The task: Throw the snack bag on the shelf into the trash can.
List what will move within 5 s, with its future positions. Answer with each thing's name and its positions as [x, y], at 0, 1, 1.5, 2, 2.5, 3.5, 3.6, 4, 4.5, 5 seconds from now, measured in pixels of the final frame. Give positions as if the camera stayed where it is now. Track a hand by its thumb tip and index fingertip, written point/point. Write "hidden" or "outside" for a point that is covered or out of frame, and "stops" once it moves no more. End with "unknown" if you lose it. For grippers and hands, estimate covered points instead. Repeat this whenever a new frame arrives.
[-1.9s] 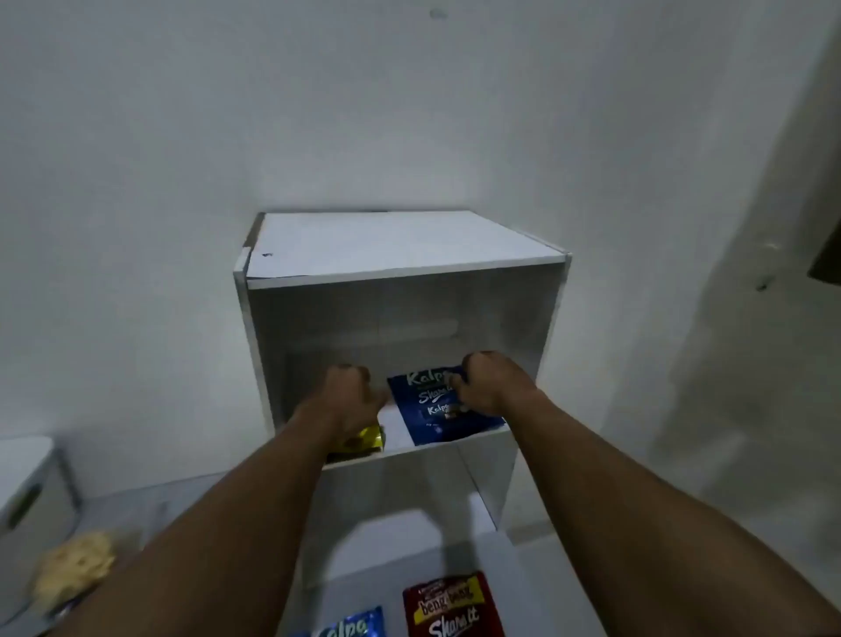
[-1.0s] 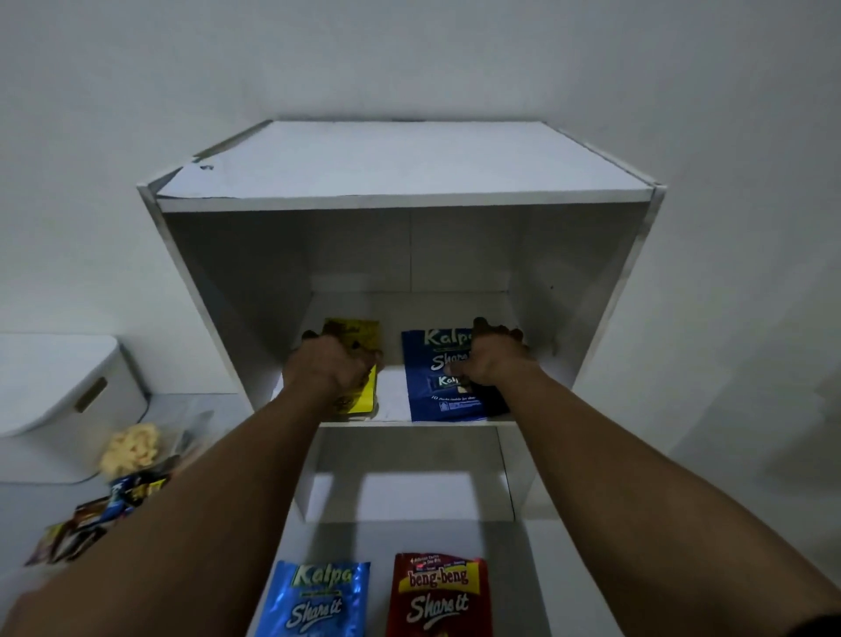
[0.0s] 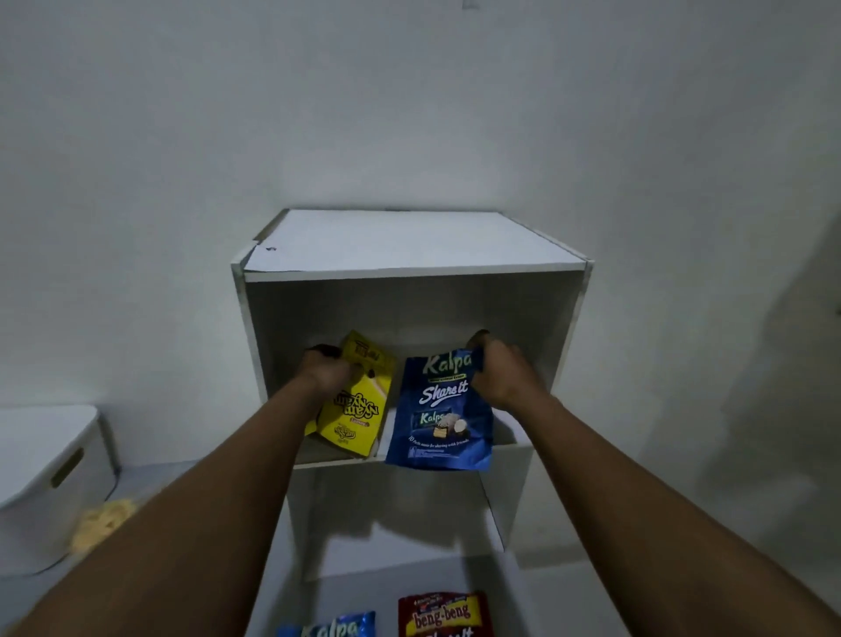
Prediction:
yellow snack package: [356, 397] outside outside outside outside stops
dark blue Kalpa snack bag: [443, 410] outside outside outside hidden hidden hidden hidden hidden hidden
bright blue Kalpa snack bag: [331, 628] [331, 628] [331, 628] [331, 628] [331, 628] [331, 628] [331, 628] outside outside outside
red Beng-Beng snack bag: [444, 616] [444, 616] [444, 616] [444, 616] [444, 616] [444, 616] [444, 616] outside stops
left hand: [358, 372]/[357, 371] outside/[721, 579] outside outside outside outside/[345, 595] outside/[333, 599] outside/[304, 633] outside/[284, 628] outside/[304, 623]
right hand: [474, 374]/[470, 353] outside outside outside outside [466, 609]/[482, 577] [450, 610]/[465, 581] outside/[461, 602] outside/[463, 601] [469, 621]/[465, 600]

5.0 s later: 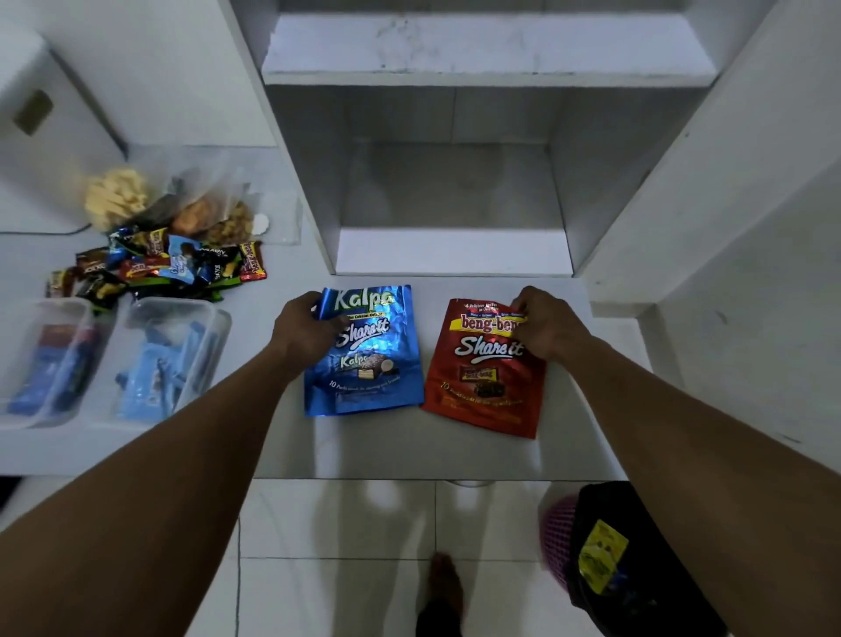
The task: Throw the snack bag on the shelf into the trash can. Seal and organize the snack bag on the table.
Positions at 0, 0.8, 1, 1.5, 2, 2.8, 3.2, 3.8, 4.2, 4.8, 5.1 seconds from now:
bright blue Kalpa snack bag: [364, 351] [447, 266] [547, 295] [772, 492] [673, 512] [604, 567] [604, 567] hidden hidden hidden hidden
red Beng-Beng snack bag: [486, 366] [668, 342] [825, 456] outside outside [724, 623] hidden hidden hidden hidden hidden
left hand: [348, 320]/[336, 307] [431, 230]/[444, 175] [546, 245]/[586, 178] outside [738, 532]/[760, 518] [715, 536]/[712, 505] [673, 519]/[653, 429] outside outside [102, 144]/[109, 119] [147, 154]/[158, 125]
right hand: [518, 331]/[516, 313] [762, 320]/[760, 258] outside outside outside/[836, 634] [804, 625]/[804, 606] [826, 584]/outside outside/[109, 202] outside/[2, 72] [142, 142]/[175, 133] [150, 164]/[190, 167]

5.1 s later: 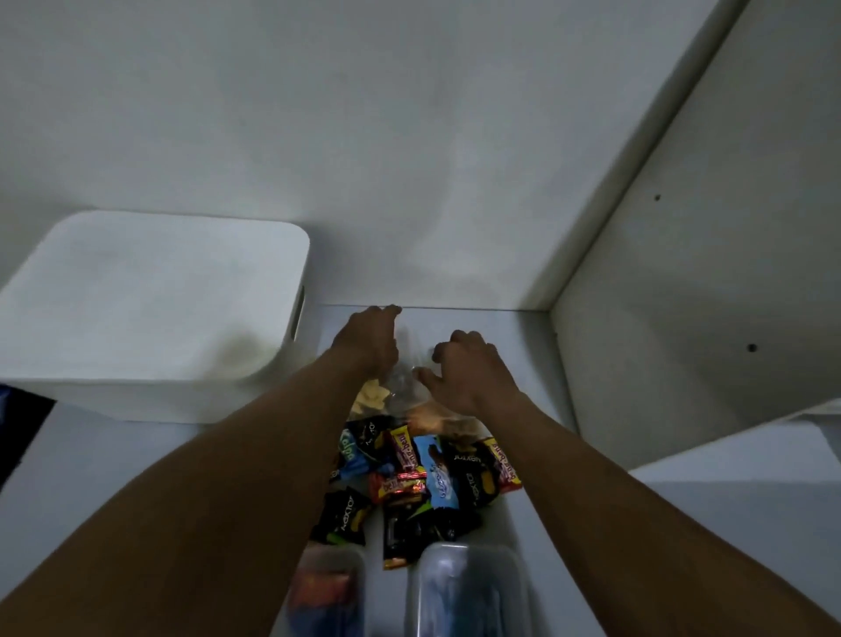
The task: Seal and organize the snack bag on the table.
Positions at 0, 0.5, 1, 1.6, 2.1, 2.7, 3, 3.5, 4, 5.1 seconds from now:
clear zip bag of yellow snack sticks: [373, 393] [374, 381] [390, 335] [423, 202] [390, 240] hidden hidden hidden hidden hidden
left hand: [390, 343]/[392, 305] [384, 328]/[390, 323] [366, 267]/[373, 272] [373, 27]/[327, 32] outside/[372, 18] outside outside unknown
right hand: [418, 367]/[439, 359] [425, 360]/[431, 367] [456, 298]/[449, 313] [516, 43]/[493, 82] [470, 31]/[427, 63] outside outside unknown

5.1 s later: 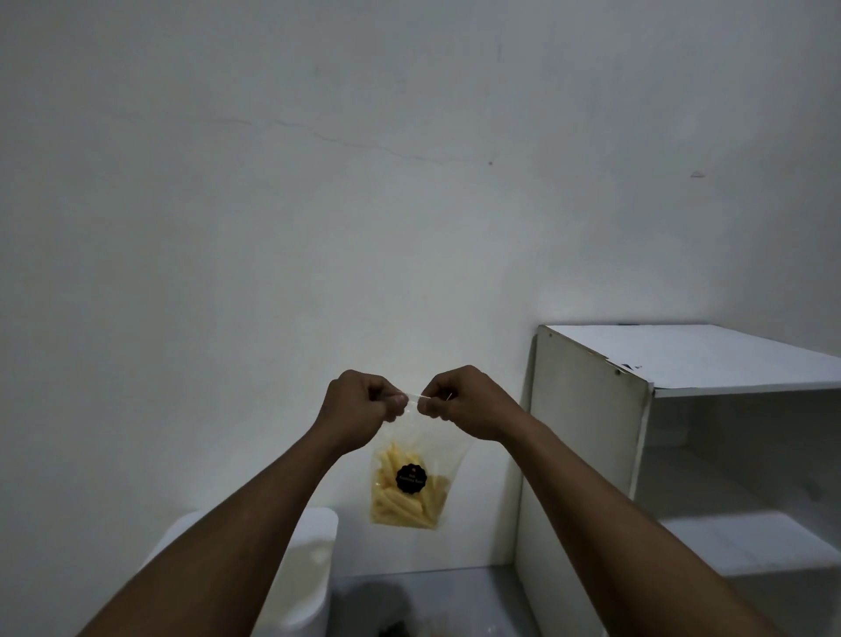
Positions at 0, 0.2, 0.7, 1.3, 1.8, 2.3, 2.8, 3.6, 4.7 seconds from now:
clear zip bag of yellow snack sticks: [413, 468] [428, 466] [411, 457] [411, 465] [407, 461] [416, 459] [418, 451] [430, 458] [426, 470]
left hand: [403, 400]/[403, 406] [405, 397]/[407, 403] [404, 393]/[407, 399] [409, 398]/[409, 406] [412, 396]/[412, 405] [413, 393]/[412, 400] [411, 385]/[410, 393] [419, 371]/[401, 398] [418, 411]/[421, 424]
right hand: [421, 402]/[424, 411] [428, 396]/[431, 406] [424, 398]/[426, 405] [447, 400]/[444, 404] [454, 404]/[453, 409] [461, 404]/[460, 410] [462, 399]/[460, 402] [452, 405]/[445, 407] [442, 418]/[436, 430]

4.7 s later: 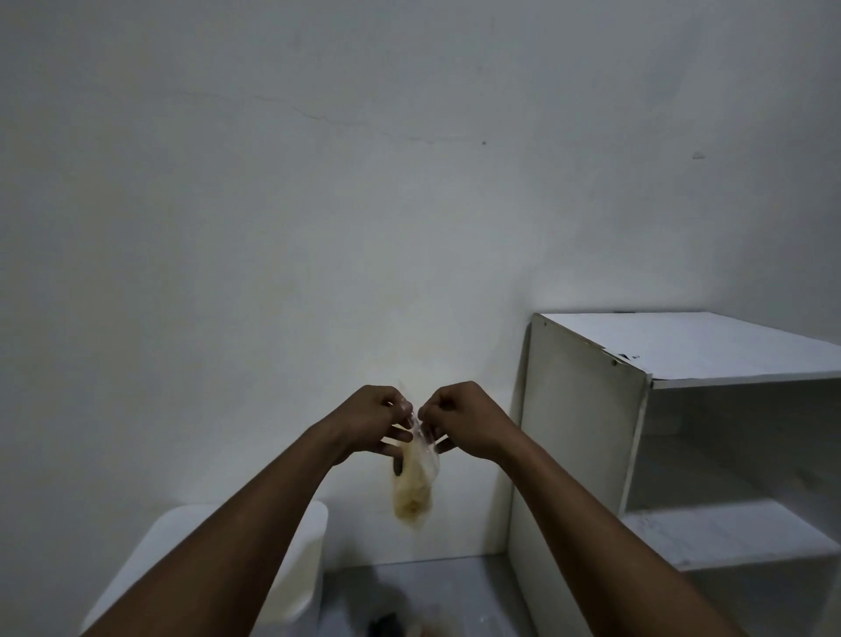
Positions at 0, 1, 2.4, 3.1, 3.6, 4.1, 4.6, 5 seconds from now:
clear zip bag of yellow snack sticks: [414, 466] [402, 486] [387, 537] [379, 543] stops
clear zip bag of dark snacks: [385, 626] [385, 626] [385, 626] [401, 626] [412, 625] [389, 575] [395, 480] [392, 435]
left hand: [407, 405]/[410, 418] [382, 426]/[372, 417] [353, 527]/[354, 527] [410, 614]/[394, 600] [398, 630]/[400, 624] [380, 539]/[384, 541] [382, 416]/[387, 424] [382, 371]/[390, 379]
right hand: [431, 411]/[425, 424] [439, 428]/[426, 428] [404, 515]/[411, 515] [429, 582]/[440, 570] [440, 592]/[428, 587] [401, 509]/[403, 519] [411, 411]/[413, 419] [411, 373]/[415, 380]

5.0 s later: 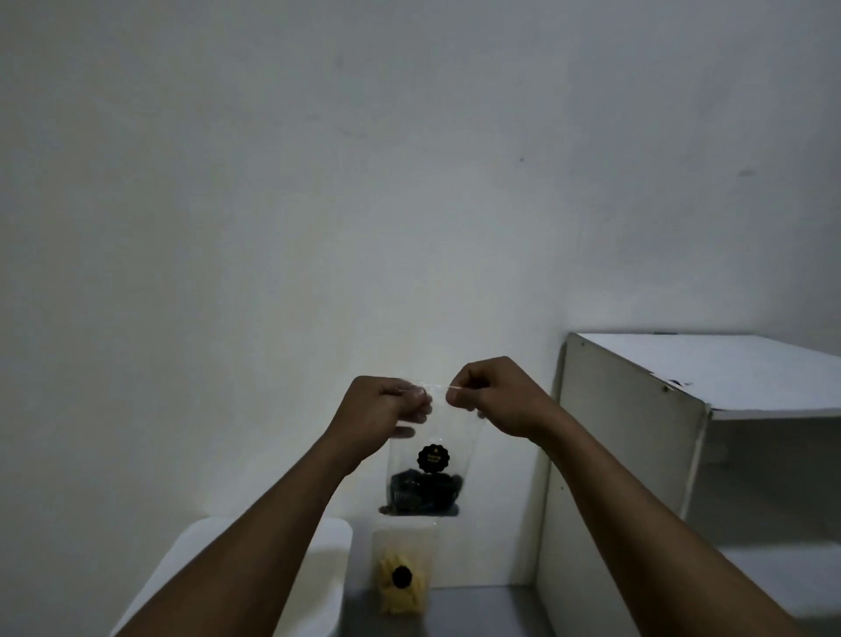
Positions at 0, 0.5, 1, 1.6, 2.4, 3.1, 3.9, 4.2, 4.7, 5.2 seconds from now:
clear zip bag of dark snacks: [430, 458] [440, 456] [428, 444] [419, 440] [415, 435] [423, 445] [428, 454] [432, 467] [433, 481] [426, 479]
left hand: [421, 392]/[428, 399] [425, 378]/[433, 389] [413, 368]/[414, 376] [409, 369]/[410, 375] [402, 362]/[402, 370] [413, 364]/[391, 372] [420, 395]/[429, 399] [426, 407]/[432, 414] [427, 423]/[434, 426] [408, 406]/[405, 407]
right hand: [450, 394]/[453, 402] [452, 386]/[455, 396] [454, 380]/[453, 388] [448, 375]/[446, 381] [437, 368]/[438, 375] [448, 381]/[447, 391] [436, 396]/[440, 409] [456, 413]/[455, 425] [457, 425]/[453, 436] [452, 424]/[452, 427]

